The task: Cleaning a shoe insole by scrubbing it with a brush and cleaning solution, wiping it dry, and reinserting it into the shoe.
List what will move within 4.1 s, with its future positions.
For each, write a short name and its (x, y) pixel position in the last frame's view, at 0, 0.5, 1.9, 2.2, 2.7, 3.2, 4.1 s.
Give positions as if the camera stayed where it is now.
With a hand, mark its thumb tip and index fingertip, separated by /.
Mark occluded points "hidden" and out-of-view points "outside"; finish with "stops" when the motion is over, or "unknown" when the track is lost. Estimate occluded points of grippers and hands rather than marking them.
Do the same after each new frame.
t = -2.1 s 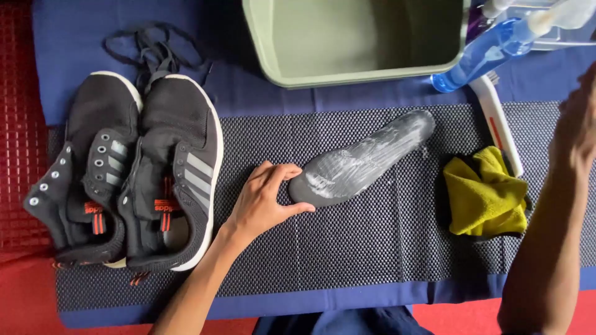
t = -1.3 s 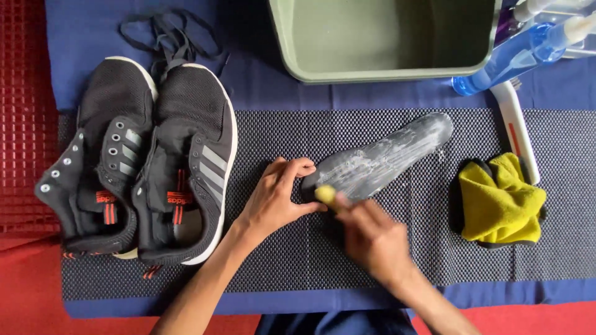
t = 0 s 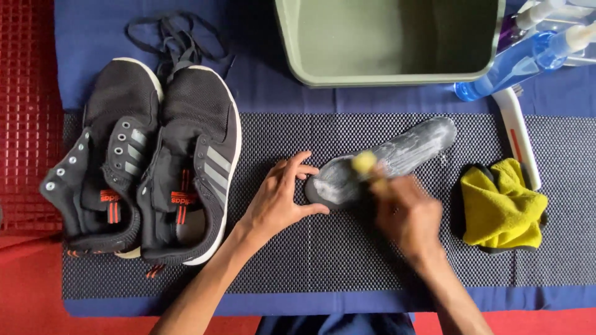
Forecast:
small yellow scrub brush: (375, 180) (397, 173) (329, 209) (348, 196) (356, 211) (366, 217) (416, 186)
left hand: (327, 210)/(312, 152) (329, 209)/(318, 155) (328, 208)/(315, 154) (328, 239)/(311, 153) (328, 213)/(316, 157) (329, 209)/(329, 172) (326, 207)/(334, 176)
right hand: (380, 186)/(379, 191) (400, 180)/(402, 186) (333, 218)/(326, 220) (362, 202)/(343, 191) (363, 216)/(355, 209) (368, 223)/(363, 214) (411, 190)/(411, 182)

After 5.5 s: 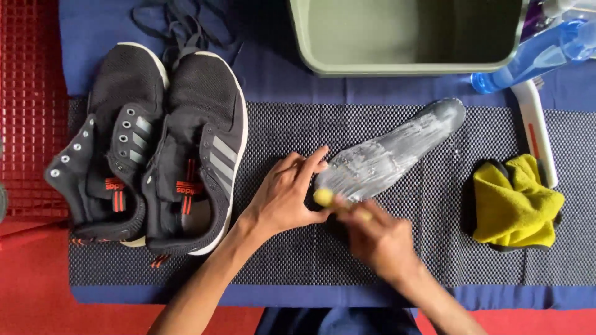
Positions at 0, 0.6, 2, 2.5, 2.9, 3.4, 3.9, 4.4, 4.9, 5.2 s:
dark grey shoe insole: (389, 154) (384, 144) (391, 147) (393, 146) (392, 145) (392, 143) stops
small yellow scrub brush: (345, 206) (350, 218) (343, 199) (408, 156) (372, 161) (379, 155) (359, 180) (355, 198) (351, 197) (348, 204)
left hand: (329, 212)/(325, 147) (335, 236)/(324, 147) (326, 204)/(319, 138) (348, 217)/(341, 207) (382, 258)/(365, 203) (383, 261)/(366, 203) (382, 271)/(373, 211) (384, 276)/(374, 214) stops
right hand: (356, 215)/(339, 211) (359, 225)/(352, 224) (357, 204)/(351, 211) (408, 167)/(402, 166) (381, 169)/(364, 148) (383, 161)/(370, 142) (368, 184)/(349, 173) (368, 202)/(339, 195) (355, 204)/(334, 191) (358, 206)/(334, 199)

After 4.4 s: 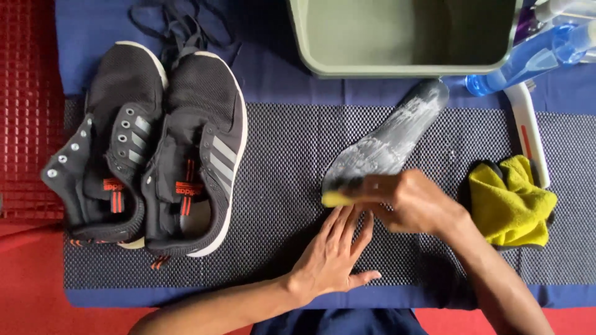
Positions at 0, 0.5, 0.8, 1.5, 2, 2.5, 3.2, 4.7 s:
dark grey shoe insole: (388, 142) (386, 141) (387, 142) (385, 143) (370, 161) (374, 162) (375, 165) (373, 167)
small yellow scrub brush: (354, 198) (350, 197) (347, 204) (414, 162) (403, 178) (422, 165) (416, 171) (411, 138)
left hand: (383, 275)/(373, 214) (383, 275)/(372, 211) (380, 276)/(373, 215) (361, 224)/(366, 203) (352, 213)/(354, 183) (358, 215)/(356, 186) stops
right hand: (367, 202)/(338, 195) (354, 203)/(334, 191) (357, 206)/(333, 199) (422, 171)/(419, 169) (404, 185)/(400, 175) (427, 172)/(433, 186) (423, 175)/(424, 186) (423, 147)/(413, 140)

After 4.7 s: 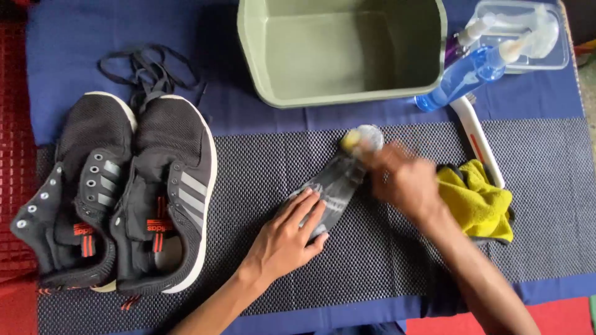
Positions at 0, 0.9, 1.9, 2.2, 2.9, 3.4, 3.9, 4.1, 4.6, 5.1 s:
dark grey shoe insole: (336, 184) (329, 186) (334, 184) (334, 185) (335, 183) (333, 184) (332, 183) (330, 183) (329, 184) (324, 187)
small yellow scrub brush: (369, 154) (364, 181) (352, 224) (388, 175) (394, 141) (384, 156) (361, 200) (361, 192) (346, 179) (324, 214)
left hand: (326, 234)/(324, 202) (326, 233)/(321, 214) (318, 249)/(315, 212) (320, 244)/(319, 217) (318, 239)/(318, 218) (321, 241)/(318, 215) (320, 239)/(319, 215) (321, 239)/(319, 216) (319, 237)/(319, 221) (313, 248)/(319, 229)
right hand: (381, 161)/(371, 155) (376, 188)/(367, 192) (360, 227)/(365, 237) (395, 181)/(399, 193) (388, 144)/(388, 138) (393, 162)/(381, 144) (362, 208)/(357, 202) (367, 198)/(351, 187) (344, 184)/(347, 185) (339, 221)/(319, 214)

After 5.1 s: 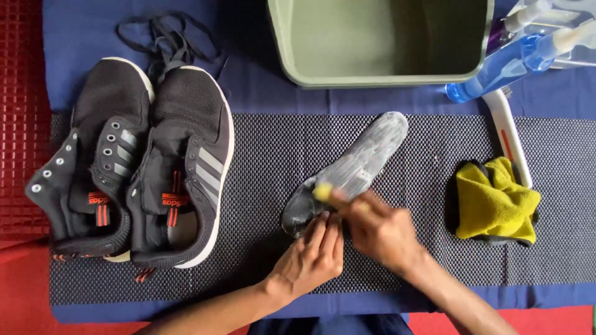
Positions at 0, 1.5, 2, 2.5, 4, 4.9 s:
small yellow scrub brush: (344, 203) (384, 178) (361, 227) (328, 236) (362, 224) (404, 158)
left hand: (331, 237)/(338, 218) (318, 225)/(334, 220) (289, 214)/(310, 190) (277, 208)/(305, 184) (310, 218)/(312, 193) (307, 218)/(313, 199)
right hand: (358, 211)/(339, 202) (390, 183)/(392, 194) (371, 233)/(359, 235) (346, 247)/(328, 244) (362, 227)/(357, 214) (407, 157)/(411, 174)

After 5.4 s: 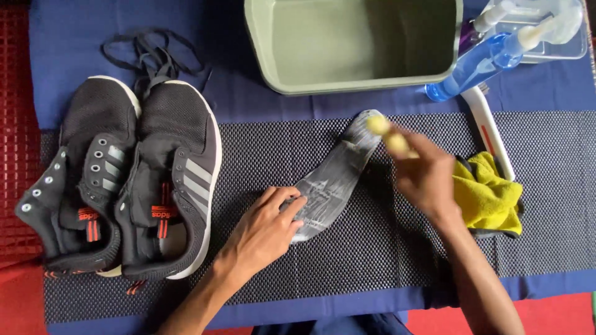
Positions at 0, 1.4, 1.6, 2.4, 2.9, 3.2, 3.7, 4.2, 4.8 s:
small yellow scrub brush: (393, 140) (424, 163) (428, 167) (455, 155) (363, 169) (360, 170) (370, 180) (362, 207) (359, 196)
left hand: (298, 223)/(304, 203) (290, 214)/(310, 213) (301, 218)/(297, 193) (316, 238)/(311, 193) (316, 233)/(312, 202) (315, 233)/(312, 203) (316, 233)/(311, 203) (314, 232)/(312, 201) (314, 234)/(303, 198)
right hand: (398, 152)/(389, 133) (411, 186)/(396, 176) (431, 176)/(458, 151) (461, 165)/(464, 153) (369, 177)/(354, 177) (364, 178)/(353, 183) (366, 186)/(364, 191) (358, 214)/(358, 219) (359, 202)/(366, 211)

